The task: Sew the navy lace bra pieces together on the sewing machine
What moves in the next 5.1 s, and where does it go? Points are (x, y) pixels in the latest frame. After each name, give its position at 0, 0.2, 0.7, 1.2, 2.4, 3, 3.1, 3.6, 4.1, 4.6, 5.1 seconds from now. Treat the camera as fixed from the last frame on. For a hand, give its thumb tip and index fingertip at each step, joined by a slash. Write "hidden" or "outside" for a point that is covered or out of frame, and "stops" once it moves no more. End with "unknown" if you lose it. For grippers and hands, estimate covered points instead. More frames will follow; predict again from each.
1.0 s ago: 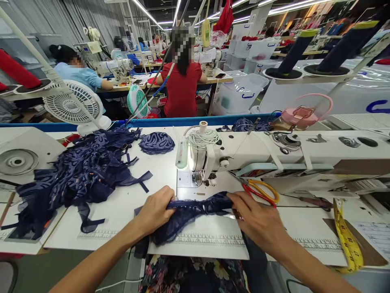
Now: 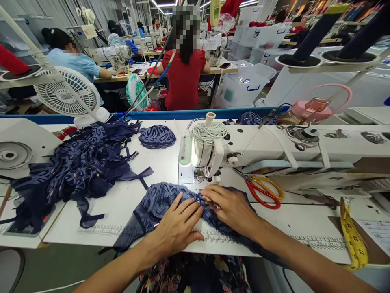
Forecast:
navy lace bra: (201, 208) (201, 208) (201, 206) (202, 206) (201, 206) (203, 208) (201, 210) (200, 210) (197, 206) (186, 221) (189, 226)
pink thread snips: (210, 203) (207, 193) (206, 189) (205, 188) (215, 212) (229, 184) (231, 180) stops
left hand: (204, 237)/(204, 210) (205, 236)/(206, 212) (207, 234)/(206, 212) (204, 231)/(207, 213) (205, 231)/(205, 215) (199, 204)/(193, 199) (198, 204)/(195, 202) (195, 205)/(194, 211) (188, 196)/(189, 200) (181, 199)/(187, 202) (181, 205)/(185, 206)
right hand: (213, 199)/(203, 196) (199, 193)/(197, 188) (198, 191)/(198, 186) (196, 191)/(199, 186) (221, 203)/(204, 203) (214, 192)/(212, 183) (206, 201)/(206, 197) (203, 201)/(204, 205) (205, 199)/(205, 201) (195, 208)/(192, 202) (197, 211)/(194, 212)

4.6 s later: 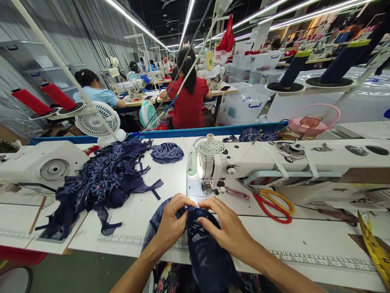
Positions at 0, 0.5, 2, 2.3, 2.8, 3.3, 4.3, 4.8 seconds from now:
navy lace bra: (195, 228) (199, 234) (144, 234) (187, 221) (188, 225) (185, 222) (184, 216) (179, 205)
left hand: (190, 207)/(196, 211) (190, 214)/(195, 215) (159, 201)/(157, 206) (197, 193)/(196, 193) (198, 200)/(201, 195) (197, 203)/(202, 199) (200, 201)/(204, 196) (199, 207)/(202, 209)
right hand: (204, 216)/(201, 210) (206, 220)/(203, 221) (164, 225)/(166, 226) (204, 216)/(206, 217) (207, 213)/(201, 201) (208, 210)/(204, 198) (210, 206)/(206, 195) (213, 205)/(209, 209)

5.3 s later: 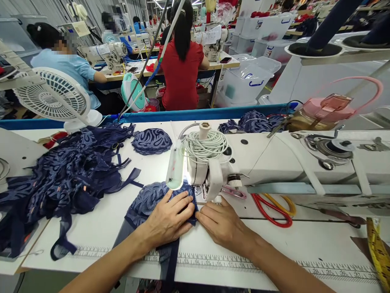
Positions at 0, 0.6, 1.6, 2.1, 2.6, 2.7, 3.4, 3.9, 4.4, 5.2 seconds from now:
navy lace bra: (160, 212) (158, 207) (157, 199) (155, 196) (155, 189) (154, 190) (168, 217) (195, 235) stops
left hand: (190, 219)/(194, 208) (186, 218)/(193, 205) (184, 202)/(191, 199) (182, 202)/(192, 196) (184, 193)/(188, 192) (186, 198)/(189, 192) (160, 229)/(163, 205) (202, 282)/(201, 240) (200, 274)/(203, 244) (199, 276)/(204, 250)
right hand: (203, 213)/(201, 220) (205, 215)/(198, 217) (206, 205)/(194, 198) (206, 204)/(194, 195) (207, 199)/(200, 201) (208, 198)/(201, 201) (217, 245)/(211, 246) (218, 250)/(202, 244) (200, 215)/(204, 216) (202, 212)/(203, 208)

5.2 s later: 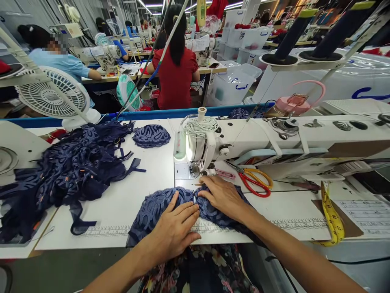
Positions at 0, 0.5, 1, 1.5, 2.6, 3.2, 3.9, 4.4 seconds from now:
navy lace bra: (196, 206) (195, 203) (197, 201) (195, 197) (194, 194) (194, 195) (194, 200) (198, 203)
left hand: (201, 234)/(204, 216) (194, 200)/(191, 194) (196, 196)/(194, 197) (193, 191)/(193, 194) (191, 187)/(190, 193) (191, 192)/(190, 194) (186, 192)/(191, 185) (195, 225)/(200, 205)
right hand: (201, 190)/(201, 187) (203, 192)/(201, 191) (199, 195)/(198, 193) (198, 188)/(199, 192) (197, 184)/(194, 188) (196, 185)/(196, 190) (204, 182)/(199, 180) (195, 188)/(196, 186)

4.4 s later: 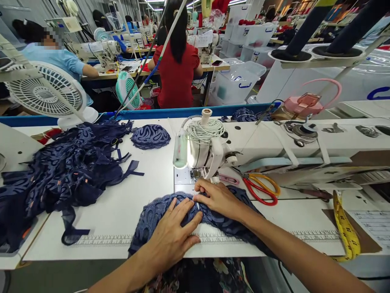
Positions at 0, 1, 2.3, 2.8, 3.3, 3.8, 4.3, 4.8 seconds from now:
navy lace bra: (199, 212) (189, 208) (188, 230) (189, 230) (191, 236) (180, 225) stops
dark-handled awl: (315, 193) (315, 193) hidden hidden (287, 219) (193, 210) stops
left hand: (195, 235)/(201, 214) (185, 195)/(180, 203) (182, 203)/(182, 195) (181, 206)/(177, 196) (181, 205)/(184, 195) (177, 200)/(182, 200) (179, 200)/(182, 200) (180, 201)/(183, 204)
right hand: (196, 194)/(197, 192) (191, 255)/(181, 241) (307, 194)/(301, 187) (329, 202)/(310, 193) (262, 224)/(252, 207) (200, 227)/(190, 208) stops

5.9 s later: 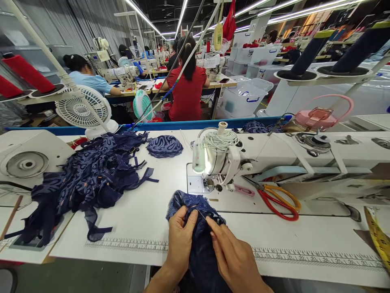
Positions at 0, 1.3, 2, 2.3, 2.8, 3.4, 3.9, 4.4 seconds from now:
navy lace bra: (200, 232) (204, 236) (205, 245) (206, 248) (204, 255) (198, 251) (202, 261) (205, 265)
dark-handled awl: (207, 218) (215, 213) (245, 226) (235, 227) (223, 238) (219, 250) (222, 236) (222, 242)
left hand: (199, 211)/(199, 214) (207, 224)/(207, 238) (202, 225)/(205, 227) (204, 230)/(207, 229) (206, 236)/(204, 250) (195, 230)/(197, 230) (201, 248)/(202, 232) (211, 261)/(208, 242)
right hand: (215, 238)/(208, 216) (219, 226)/(218, 210) (235, 226)/(229, 222) (222, 228)/(211, 219) (211, 241)/(213, 250) (214, 251)/(217, 240) (212, 243)/(218, 248) (214, 247)/(215, 253)

